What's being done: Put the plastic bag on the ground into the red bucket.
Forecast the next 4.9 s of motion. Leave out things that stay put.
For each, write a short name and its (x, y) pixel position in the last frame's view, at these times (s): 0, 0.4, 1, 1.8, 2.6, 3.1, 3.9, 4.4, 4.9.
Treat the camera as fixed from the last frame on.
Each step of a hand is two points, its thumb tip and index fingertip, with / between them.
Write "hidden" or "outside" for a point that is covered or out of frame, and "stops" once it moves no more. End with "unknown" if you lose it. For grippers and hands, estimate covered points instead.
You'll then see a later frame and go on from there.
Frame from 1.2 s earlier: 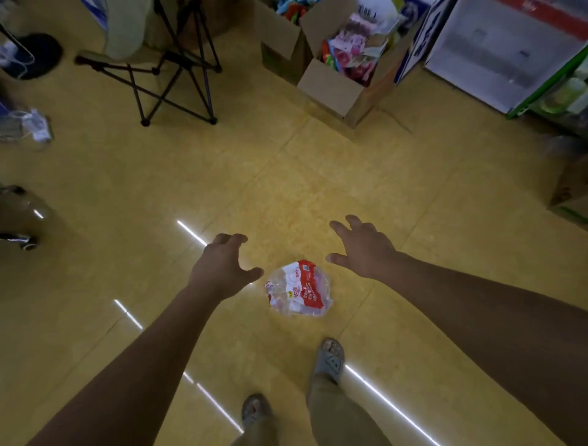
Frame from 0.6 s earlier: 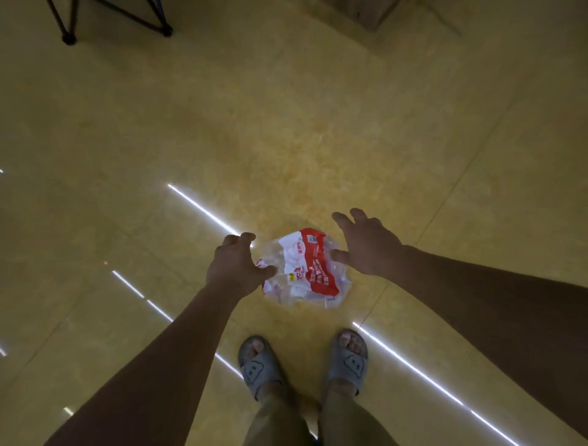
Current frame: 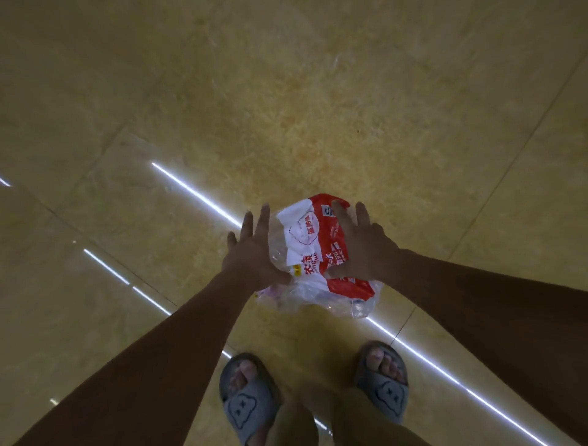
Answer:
left hand: (294, 283)/(263, 203) (271, 257)/(268, 227) outside unknown
right hand: (324, 279)/(336, 204) (323, 250)/(325, 194) (263, 11)/outside unknown

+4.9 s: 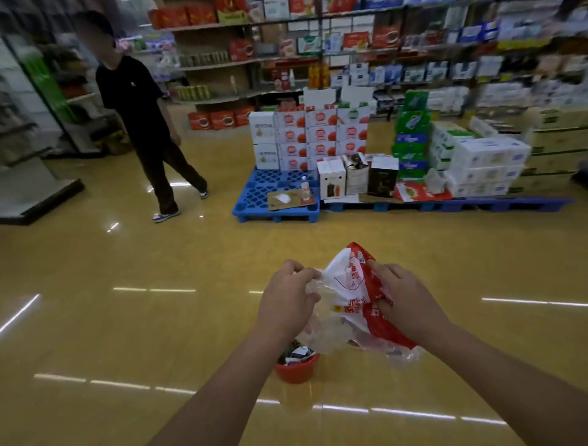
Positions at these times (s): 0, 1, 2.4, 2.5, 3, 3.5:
red and white clear plastic bag: (356, 303) (284, 243) (283, 314) (284, 321) (287, 339) (287, 337)
left hand: (318, 293)/(320, 272) (259, 244)/(259, 232) (272, 323)/(267, 314) (278, 332)/(269, 323) (278, 351)/(276, 348) (278, 345)/(276, 340)
right hand: (379, 298)/(371, 257) (301, 239)/(294, 215) (286, 315)/(286, 312) (288, 323)/(286, 321) (297, 341)/(287, 333) (294, 346)/(288, 332)

